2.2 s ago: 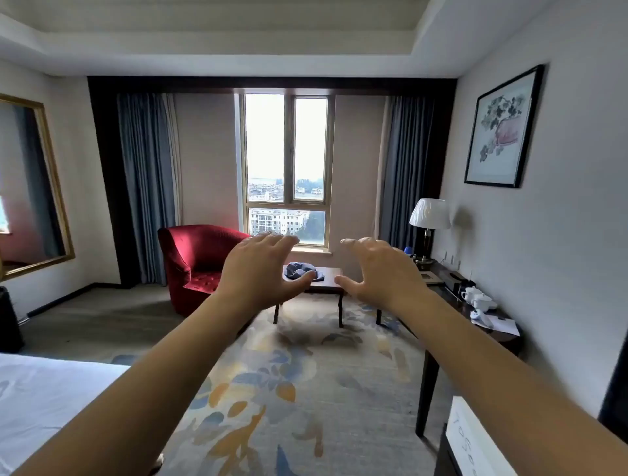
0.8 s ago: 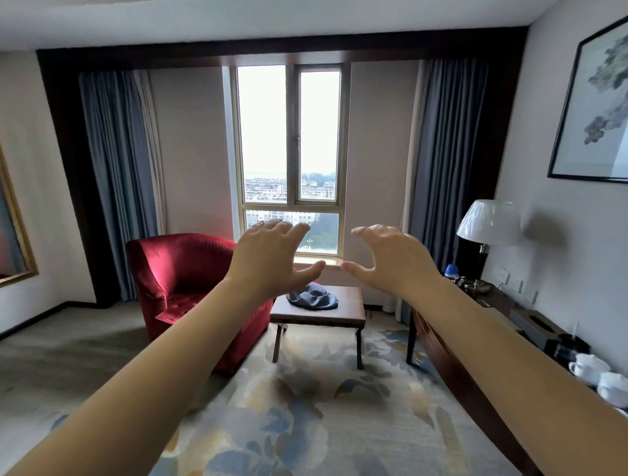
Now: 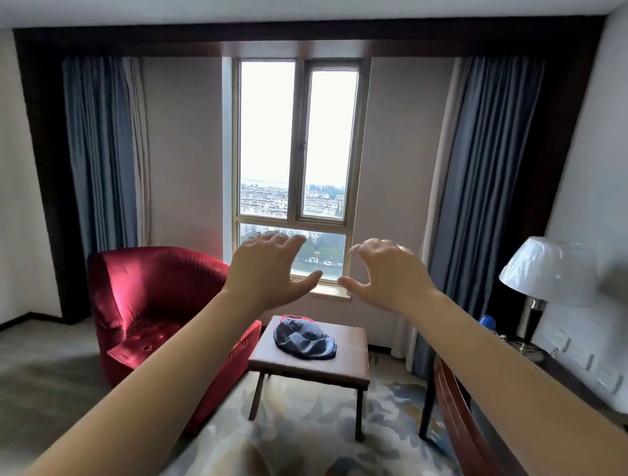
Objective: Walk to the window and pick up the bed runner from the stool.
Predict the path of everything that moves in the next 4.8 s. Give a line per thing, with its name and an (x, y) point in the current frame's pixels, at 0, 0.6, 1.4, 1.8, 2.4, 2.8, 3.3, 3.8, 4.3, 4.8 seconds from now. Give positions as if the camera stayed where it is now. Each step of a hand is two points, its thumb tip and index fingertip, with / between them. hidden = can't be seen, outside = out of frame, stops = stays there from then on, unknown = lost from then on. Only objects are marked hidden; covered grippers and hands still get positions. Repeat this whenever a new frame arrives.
left hand: (318, 269)/(303, 239) (318, 237)/(308, 221) (316, 220)/(309, 211) (324, 212)/(316, 205) (321, 213)/(315, 207) (312, 230)/(307, 226) (308, 271)/(304, 269) (304, 311)/(299, 312) (301, 332)/(301, 322) (300, 337)/(301, 326)
right hand: (338, 277)/(352, 248) (331, 241)/(340, 228) (327, 220)/(334, 213) (331, 213)/(336, 207) (324, 215)/(329, 211) (317, 230)/(320, 227) (309, 271)/(312, 269) (309, 318)/(310, 313) (310, 335)/(310, 321) (313, 342)/(309, 324)

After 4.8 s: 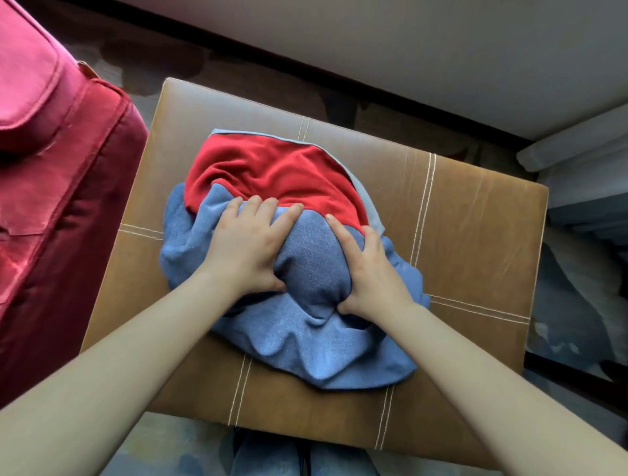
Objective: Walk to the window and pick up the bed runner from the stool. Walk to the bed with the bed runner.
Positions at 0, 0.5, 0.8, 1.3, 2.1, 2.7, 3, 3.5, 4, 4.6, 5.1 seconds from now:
blue, red and grey bed runner: (309, 260) (299, 275) (300, 264) hidden hidden hidden hidden hidden hidden hidden hidden
left hand: (284, 289)/(295, 204) (266, 273)/(282, 231) (267, 254)/(279, 204) unknown
right hand: (340, 306)/(331, 215) (336, 300)/(324, 236) (356, 285)/(334, 206) unknown

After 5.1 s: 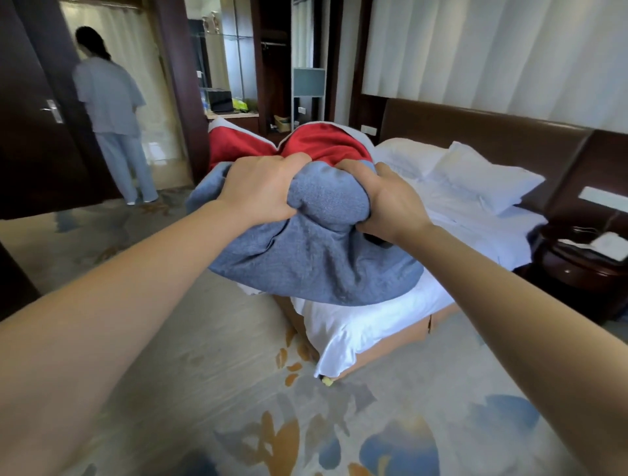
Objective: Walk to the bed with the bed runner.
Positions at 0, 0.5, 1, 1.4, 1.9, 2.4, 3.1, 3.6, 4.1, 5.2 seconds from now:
blue, red and grey bed runner: (312, 218) (329, 191) (331, 162) (320, 156) (301, 148) (297, 140) (293, 130) (283, 126) (284, 129) (304, 132)
left hand: (300, 200)/(303, 167) (318, 177)/(321, 151) (320, 151)/(324, 127) (311, 147)/(314, 125) (296, 140)/(297, 122) (293, 133)/(293, 119) (290, 122)/(291, 112) (281, 120)/(282, 111) (284, 123)/(285, 114) (305, 127)/(309, 121)
right hand: (356, 216)/(340, 163) (365, 190)/(350, 146) (359, 162)/(348, 125) (345, 156)/(335, 124) (324, 149)/(316, 121) (317, 141)/(309, 117) (310, 131)/(304, 111) (298, 129)/(294, 110) (299, 132)/(296, 114) (314, 137)/(317, 122)

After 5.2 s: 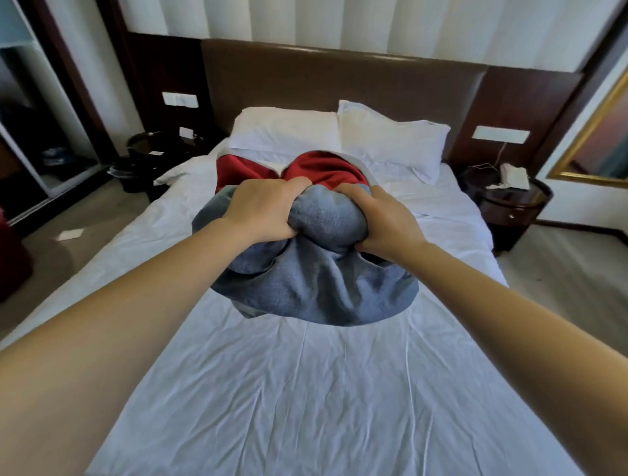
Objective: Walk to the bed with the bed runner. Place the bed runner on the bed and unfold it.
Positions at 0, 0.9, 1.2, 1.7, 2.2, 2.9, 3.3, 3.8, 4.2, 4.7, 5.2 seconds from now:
blue, red and grey bed runner: (314, 240) (319, 311) (318, 327) (321, 348) (316, 378) (320, 379) (322, 378) (322, 378) (311, 378) (286, 354) (262, 339)
left hand: (303, 219)/(303, 193) (311, 296)/(319, 278) (312, 315)/(320, 295) (314, 341)/(319, 321) (311, 380)/(315, 348) (314, 387)/(317, 349) (324, 377)/(320, 340) (329, 345)/(322, 327) (316, 346)/(314, 349) (253, 336)/(257, 331) (189, 336)/(193, 332)
right hand: (353, 242)/(337, 187) (347, 321)/(340, 279) (345, 337)/(337, 299) (344, 357)/(337, 323) (343, 392)/(334, 350) (346, 399)/(338, 352) (336, 385)/(343, 333) (343, 348)/(345, 329) (343, 348)/(342, 346) (294, 317)/(291, 314) (230, 319)/(226, 318)

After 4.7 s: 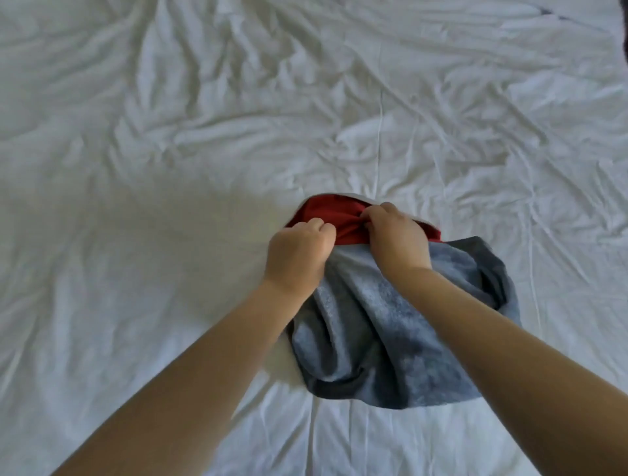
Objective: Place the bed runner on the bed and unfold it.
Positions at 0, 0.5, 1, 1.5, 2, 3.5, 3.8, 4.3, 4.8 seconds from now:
blue, red and grey bed runner: (388, 309) (325, 274) (318, 297) (358, 308) (336, 318) (266, 321) (295, 307) (337, 310) (397, 305)
left hand: (300, 263)/(313, 260) (166, 266)/(173, 259) (294, 240)/(284, 237) (352, 259)/(357, 250) (285, 269)/(292, 261) (220, 281)/(224, 261) (346, 296)/(343, 277) (418, 282)/(413, 280) (500, 285)/(494, 284)
right hand: (376, 222)/(366, 214) (243, 228)/(234, 226) (346, 227)/(340, 217) (399, 262)/(389, 261) (341, 281)/(337, 284) (284, 288)/(292, 275) (388, 299)/(390, 288) (436, 291)/(423, 286) (517, 302)/(511, 303)

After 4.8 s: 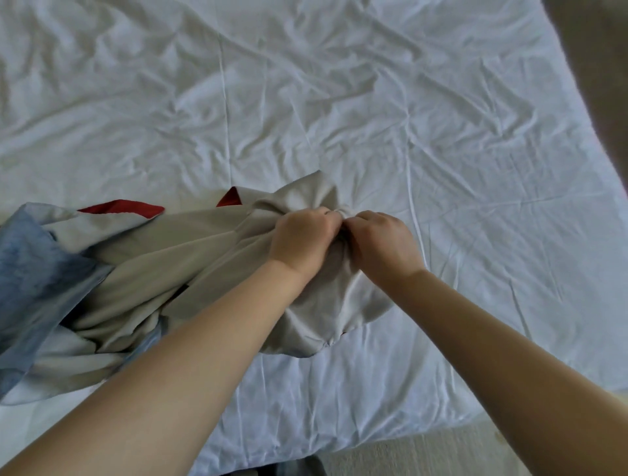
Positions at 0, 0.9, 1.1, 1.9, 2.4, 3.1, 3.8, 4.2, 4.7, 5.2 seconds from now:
blue, red and grey bed runner: (196, 270) (136, 282) (130, 288) (170, 295) (232, 313) (220, 314) (227, 307) (300, 289) (386, 266) (372, 271)
left hand: (332, 222)/(331, 222) (265, 256)/(252, 218) (267, 253)/(260, 232) (291, 306)/(298, 305) (392, 332)/(394, 335) (355, 392)/(335, 357) (327, 357)/(330, 348) (433, 322)/(439, 326) (550, 314)/(557, 310) (473, 245)/(468, 237)
right hand: (353, 236)/(351, 237) (278, 263)/(277, 225) (286, 257)/(282, 245) (347, 291)/(343, 297) (447, 306)/(440, 309) (381, 384)/(356, 350) (394, 321)/(389, 327) (494, 265)/(485, 273) (591, 229)/(579, 235) (502, 241)/(488, 214)

